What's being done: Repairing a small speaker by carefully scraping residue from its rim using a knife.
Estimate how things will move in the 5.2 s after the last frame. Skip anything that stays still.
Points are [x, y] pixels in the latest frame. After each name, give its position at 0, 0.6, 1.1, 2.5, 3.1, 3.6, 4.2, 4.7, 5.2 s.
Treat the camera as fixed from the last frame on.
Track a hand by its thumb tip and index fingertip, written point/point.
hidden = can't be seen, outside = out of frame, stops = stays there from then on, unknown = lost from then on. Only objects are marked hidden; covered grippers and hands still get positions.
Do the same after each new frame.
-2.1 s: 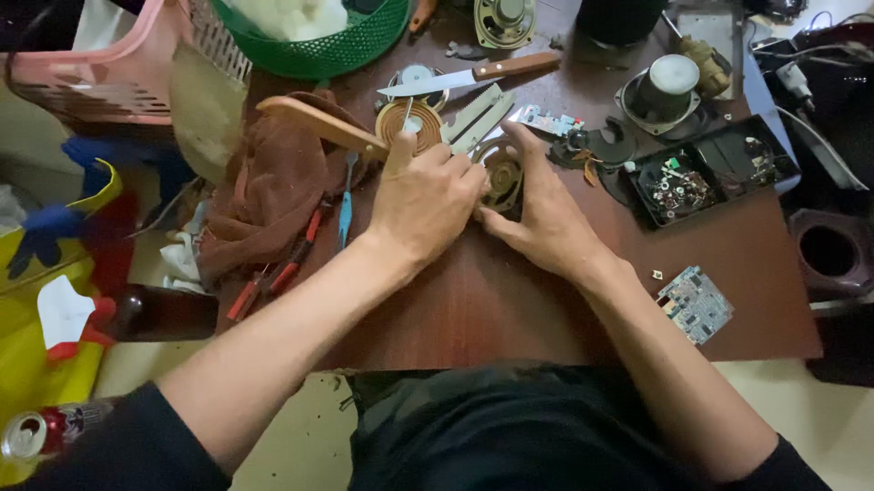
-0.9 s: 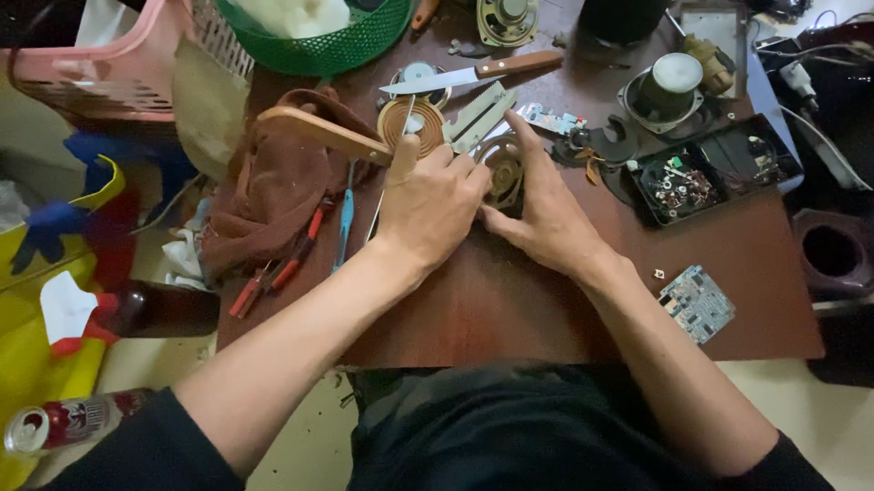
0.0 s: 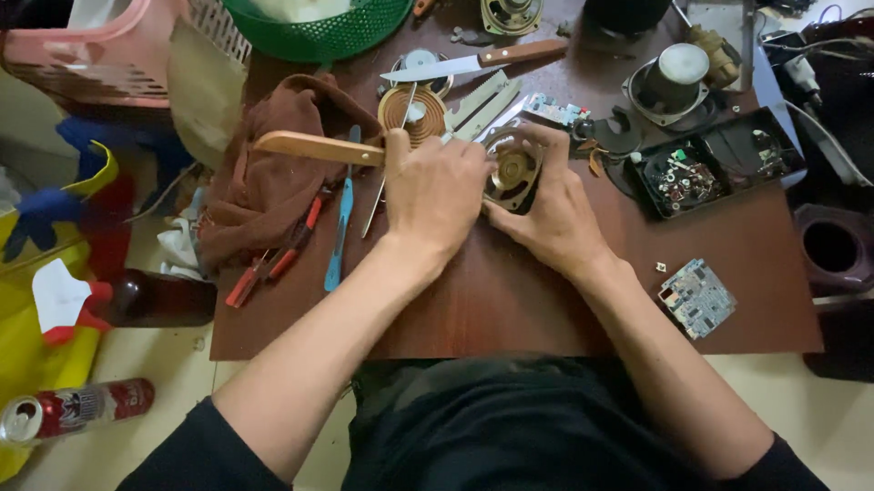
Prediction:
wooden-handled knife: [352, 153] [355, 174] [353, 163] [363, 258] [388, 172] [386, 161] [381, 198] [375, 197] [381, 183]
small open brass speaker frame: [509, 169] [512, 171] [510, 170] [527, 190] [526, 183] [522, 182] [520, 183] [517, 179] [512, 179]
left hand: [489, 166]/[475, 170] [495, 179]/[484, 179] [489, 163]/[480, 173] [486, 191]/[473, 203] [501, 165]/[503, 167] [501, 164]/[505, 170] [489, 176]/[489, 177] [487, 170]/[486, 170] [495, 171]/[499, 171]
right hand: [482, 207]/[518, 126] [484, 200]/[524, 127] [484, 200]/[529, 127] [499, 215]/[560, 142] [498, 209]/[551, 154] [507, 207]/[556, 175] [497, 222]/[547, 158] [514, 224]/[528, 133] [495, 220]/[535, 148]

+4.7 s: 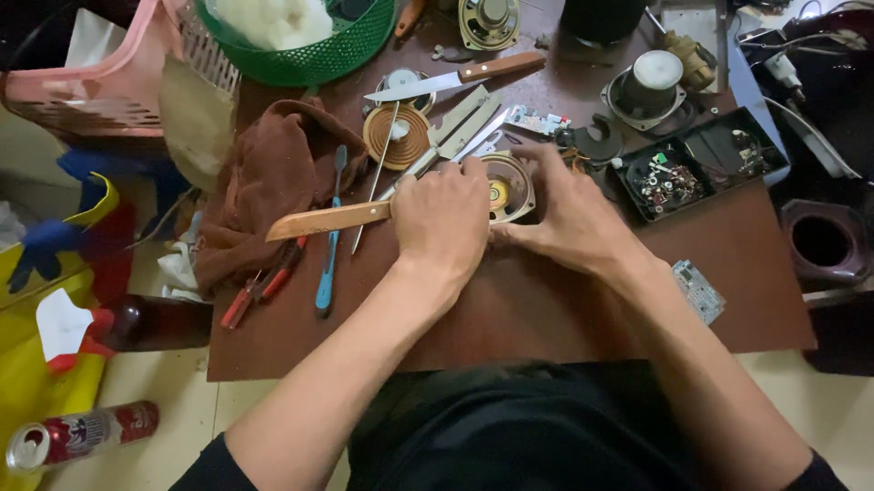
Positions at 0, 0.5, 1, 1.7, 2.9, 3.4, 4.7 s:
wooden-handled knife: [362, 214] [368, 200] [363, 214] [362, 199] [362, 196] [364, 183] [366, 182]
right hand: [497, 235]/[507, 146] [480, 231]/[517, 160] [482, 217]/[510, 161] stops

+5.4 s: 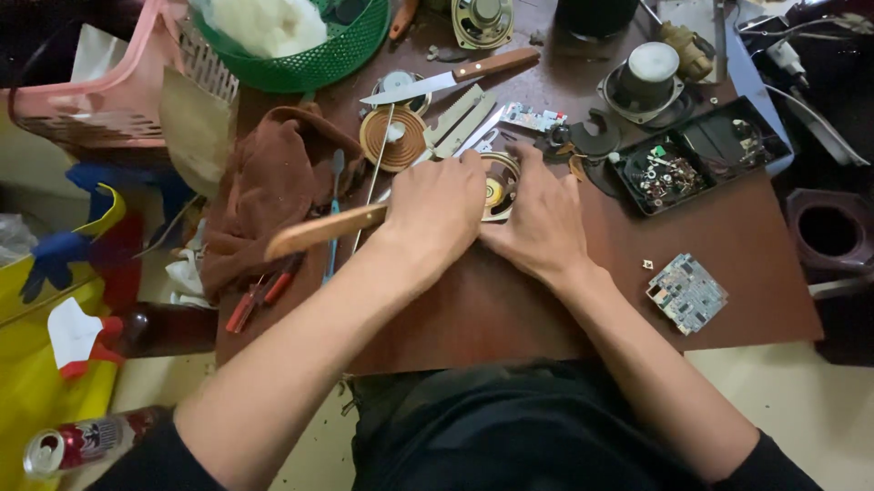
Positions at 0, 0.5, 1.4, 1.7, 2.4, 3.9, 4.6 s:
wooden-handled knife: [358, 220] [354, 163] [354, 165] [350, 169] [349, 161] [355, 149] [356, 142]
left hand: [470, 191]/[462, 181] [467, 169]/[466, 169] [471, 165]/[473, 170] [467, 166]/[465, 168] [476, 172]/[469, 172] [489, 181]/[478, 176] [485, 177]/[475, 169]
right hand: [470, 224]/[510, 151] [465, 222]/[508, 163] [467, 218]/[510, 171] [464, 217]/[508, 170] [467, 214]/[511, 165] [470, 220]/[507, 163] [473, 228]/[493, 146]

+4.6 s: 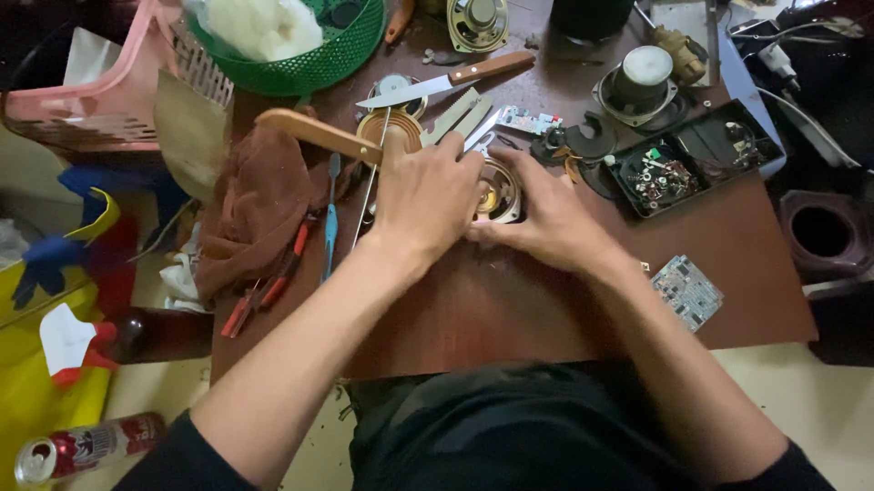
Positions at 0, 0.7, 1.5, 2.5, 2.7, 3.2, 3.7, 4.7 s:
wooden-handled knife: [352, 146] [328, 269] [412, 334] [434, 295] [417, 282] [426, 279] [409, 266] [372, 239]
left hand: [481, 181]/[472, 173] [446, 191]/[443, 190] [444, 231]/[453, 239] [438, 233]/[462, 206] [421, 224]/[437, 194] [429, 220]/[446, 190] [367, 199]/[431, 186] [435, 207]/[449, 202]
right hand: [470, 231]/[489, 149] [482, 227]/[508, 134] [500, 176]/[511, 162] [477, 193]/[499, 177] [481, 193]/[502, 171] [472, 199]/[492, 155] [469, 200]/[493, 160] [465, 226]/[500, 153]

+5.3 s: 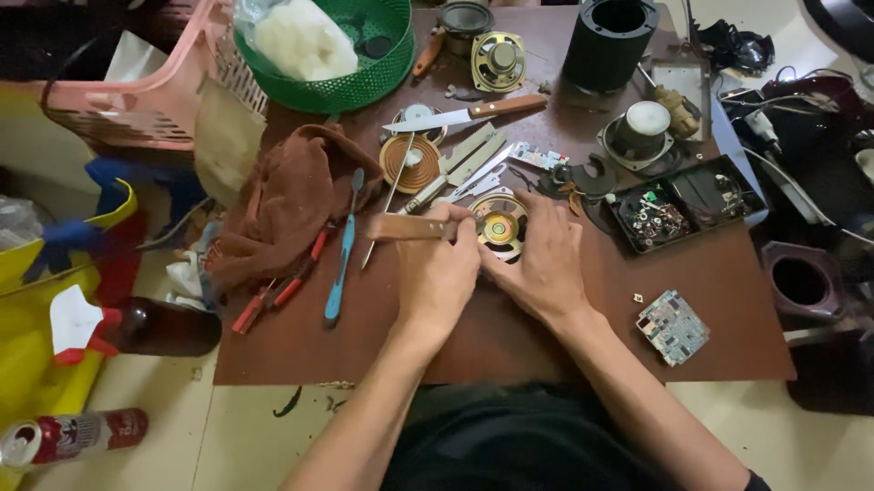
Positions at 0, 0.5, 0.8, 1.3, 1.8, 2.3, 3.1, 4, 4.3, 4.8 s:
wooden-handled knife: [423, 228] [490, 294] [453, 276] [376, 214] [475, 283] [511, 304] [414, 295] [402, 281] [413, 281] [458, 243]
left hand: [464, 220]/[469, 219] [501, 255]/[505, 242] [476, 253]/[505, 240] [445, 215]/[482, 226] [486, 244]/[487, 242] [471, 262]/[495, 251] [457, 270]/[454, 293] [449, 250]/[452, 253] [461, 246]/[465, 261] [457, 260]/[438, 287]
right hand: [477, 254]/[516, 191] [510, 249]/[514, 191] [492, 262]/[515, 187] [473, 258]/[513, 188] [479, 251]/[514, 186] [490, 262]/[509, 187] [477, 256]/[513, 188] [469, 251]/[513, 197] [473, 252]/[513, 197] [465, 258]/[509, 185]

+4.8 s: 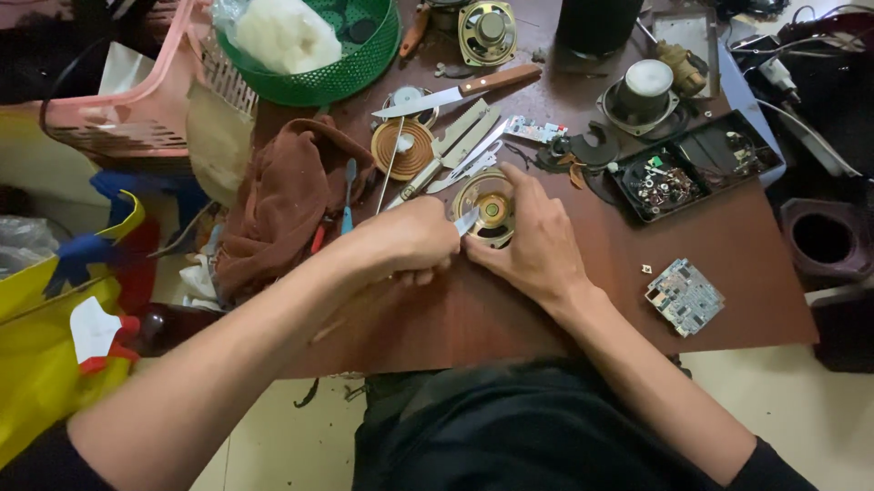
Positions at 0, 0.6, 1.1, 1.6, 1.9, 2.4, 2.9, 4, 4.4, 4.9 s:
wooden-handled knife: [457, 228] [468, 215] [355, 247] [345, 233] [345, 238] [387, 270] [382, 257] [370, 262] [365, 243] [353, 241]
left hand: [457, 245]/[441, 273] [462, 210]/[438, 227] [462, 201]/[449, 219] [447, 186]/[444, 206] [446, 193]/[453, 210] [465, 204]/[469, 220] [463, 203]/[462, 224] [453, 209]/[454, 223] [455, 202]/[457, 215] [459, 204]/[449, 217]
right hand: [466, 242]/[505, 164] [465, 240]/[508, 165] [477, 241]/[509, 170] [467, 235]/[508, 171] [472, 231]/[511, 171] [482, 231]/[515, 170] [479, 231]/[517, 173] [478, 230]/[524, 177] [472, 228]/[521, 174] [470, 228]/[519, 172]

